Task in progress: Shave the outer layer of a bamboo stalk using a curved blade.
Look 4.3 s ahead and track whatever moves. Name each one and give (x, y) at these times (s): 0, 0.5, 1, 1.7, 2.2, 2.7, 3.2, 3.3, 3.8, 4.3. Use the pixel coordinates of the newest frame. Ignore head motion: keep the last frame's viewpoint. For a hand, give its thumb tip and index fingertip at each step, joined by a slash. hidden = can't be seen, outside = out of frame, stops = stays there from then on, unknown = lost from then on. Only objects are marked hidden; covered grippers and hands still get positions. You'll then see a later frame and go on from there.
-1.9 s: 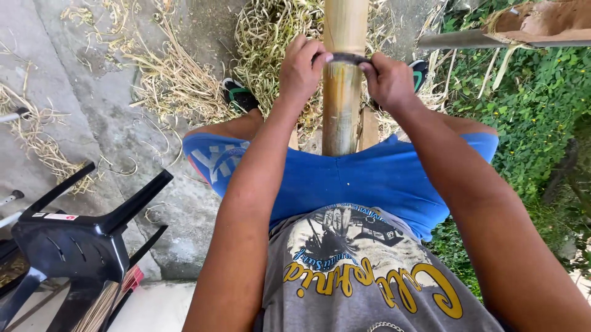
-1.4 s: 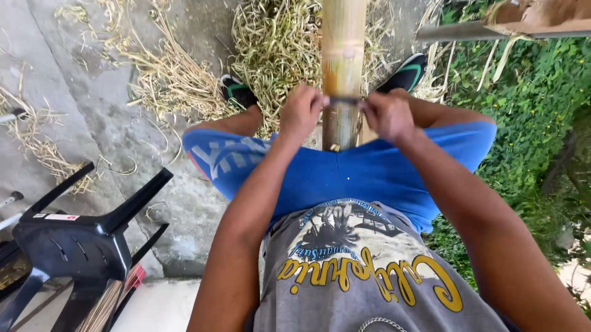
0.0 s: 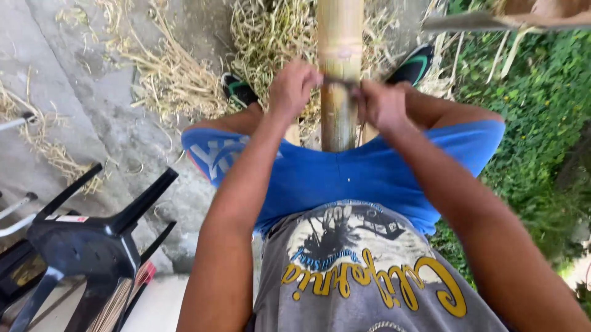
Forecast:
curved knife with dark handle: (342, 84) (343, 57) (346, 122) (348, 105) (343, 52) (347, 116) (348, 55) (348, 51) (352, 92) (359, 69)
left hand: (319, 77)/(313, 82) (319, 54)/(313, 56) (328, 127)/(322, 127) (329, 103)/(325, 109) (324, 45)/(317, 47) (325, 109)/(323, 111) (328, 52)/(322, 50) (328, 54)/(322, 53) (332, 93)/(330, 94) (338, 63)/(335, 69)
right hand: (353, 86)/(365, 93) (353, 63)/(367, 70) (357, 131)/(368, 134) (359, 115)/(365, 118) (351, 55)/(367, 61) (357, 120)/(366, 121) (357, 59)/(372, 67) (356, 61)/(371, 69) (365, 98)/(378, 104) (368, 74)/(379, 83)

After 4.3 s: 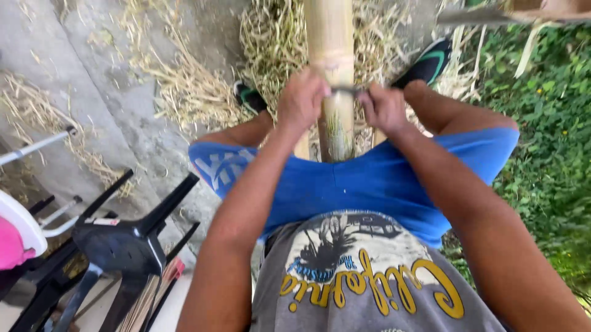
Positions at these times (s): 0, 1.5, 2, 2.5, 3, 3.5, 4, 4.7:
curved knife with dark handle: (347, 90) (334, 133) (343, 87) (337, 118) (344, 99) (333, 69) (340, 151) (342, 142)
left hand: (325, 87)/(322, 93) (312, 135)/(311, 137) (323, 86)/(316, 88) (315, 121)/(313, 122) (322, 94)/(319, 99) (312, 68)/(309, 68) (320, 152)/(319, 153) (321, 143)/(321, 143)
right hand: (358, 94)/(371, 102) (345, 139)/(357, 141) (354, 90)/(365, 94) (353, 122)/(360, 124) (355, 108)/(364, 112) (342, 72)/(361, 77) (353, 155)/(364, 156) (355, 146)/(366, 145)

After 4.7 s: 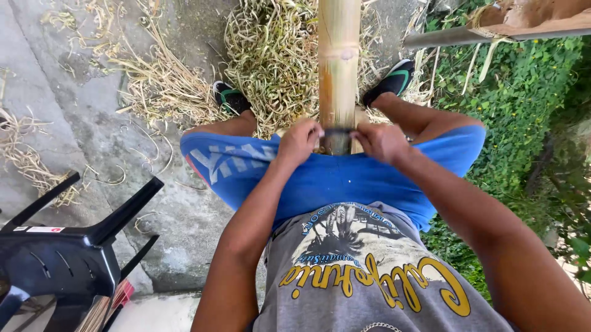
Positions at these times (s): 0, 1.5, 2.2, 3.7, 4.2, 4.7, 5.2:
curved knife with dark handle: (340, 131) (339, 150) (340, 145) (330, 141) (339, 59) (337, 107) (336, 124)
left hand: (318, 131)/(318, 132) (324, 144)/(321, 143) (323, 144)/(319, 144) (313, 143)/(312, 144) (320, 55)/(315, 55) (316, 105)/(315, 109) (315, 123)/(314, 124)
right hand: (352, 135)/(362, 135) (353, 148)/(362, 148) (354, 148)/(363, 147) (344, 149)/(346, 146) (348, 64)/(363, 67) (349, 114)/(356, 113) (348, 130)/(356, 129)

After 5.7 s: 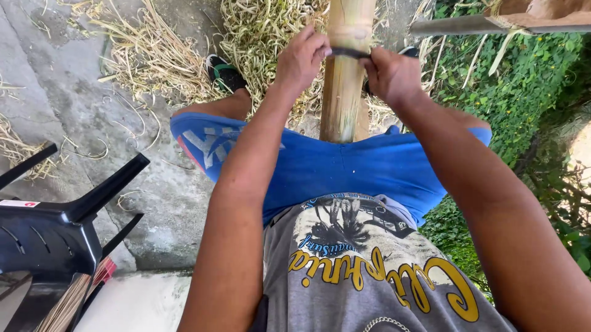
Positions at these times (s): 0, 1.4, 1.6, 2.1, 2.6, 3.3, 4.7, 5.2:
curved knife with dark handle: (351, 53) (351, 55) (348, 86) (347, 55) (342, 108) (345, 99) (342, 137) (340, 122)
left hand: (330, 49)/(325, 52) (332, 53)/(325, 56) (329, 82)/(326, 80) (326, 58)/(318, 62) (323, 106)/(317, 109) (328, 98)/(324, 101) (326, 136)/(328, 135) (325, 121)/(319, 121)
right hand: (363, 60)/(376, 68) (364, 60)/(378, 68) (358, 93)/(373, 100) (360, 66)/(371, 77) (355, 114)/(364, 116) (356, 105)/(365, 106) (353, 141)/(352, 138) (350, 128)/(358, 129)

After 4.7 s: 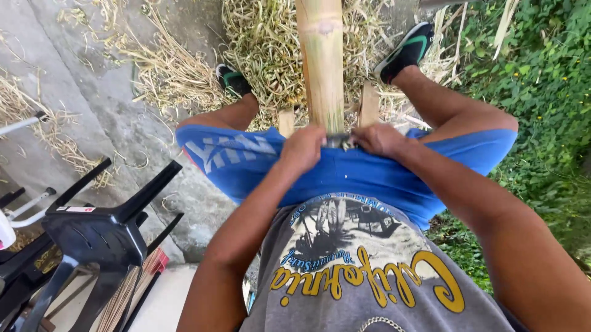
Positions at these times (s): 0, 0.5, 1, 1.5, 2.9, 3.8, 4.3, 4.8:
curved knife with dark handle: (340, 138) (335, 125) (330, 82) (333, 114) (416, 42) (437, 30) (448, 29) (363, 25)
thick bamboo stalk: (322, 53) (322, 53) (322, 53) (322, 53) (322, 53) outside (321, 15) (333, 10)
left hand: (321, 140)/(322, 140) (317, 126)/(311, 127) (311, 79)/(303, 80) (310, 117)/(308, 120) (318, 94)/(297, 76) (348, 66)/(308, 52) (347, 75)/(308, 60) (325, 45)/(302, 21)
right hand: (355, 140)/(355, 136) (347, 129)/(356, 128) (343, 82)/(353, 83) (355, 121)/(353, 119) (421, 63)/(411, 76) (442, 48)/(431, 61) (448, 52)/(435, 63) (386, 39)/(379, 58)

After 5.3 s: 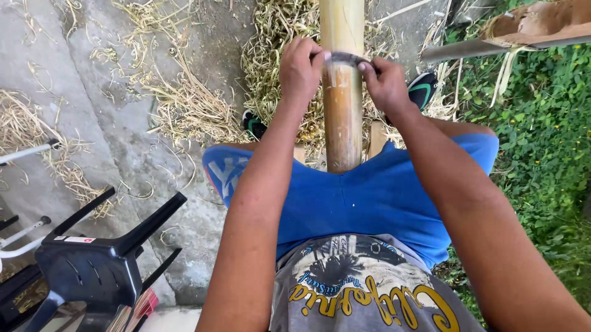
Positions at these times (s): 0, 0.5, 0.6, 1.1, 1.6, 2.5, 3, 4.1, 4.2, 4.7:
curved knife with dark handle: (349, 58) (346, 122) (349, 85) (346, 147) (352, 63) (354, 86) (350, 105) (339, 68) (338, 73) (346, 167)
left hand: (328, 52)/(317, 57) (327, 123)/(317, 127) (329, 82)/(320, 84) (330, 145)/(321, 146) (331, 68)/(324, 72) (332, 90)/(327, 91) (329, 107)/(327, 108) (318, 69)/(313, 69) (317, 72)/(313, 75) (327, 170)/(323, 168)
right hand: (360, 64)/(369, 79) (360, 125)/(372, 132) (362, 90)/(372, 100) (360, 142)/(368, 145) (362, 69)/(376, 76) (363, 90)/(372, 97) (365, 107)/(377, 115) (348, 75)/(361, 81) (348, 80)/(363, 87) (361, 165)/(372, 168)

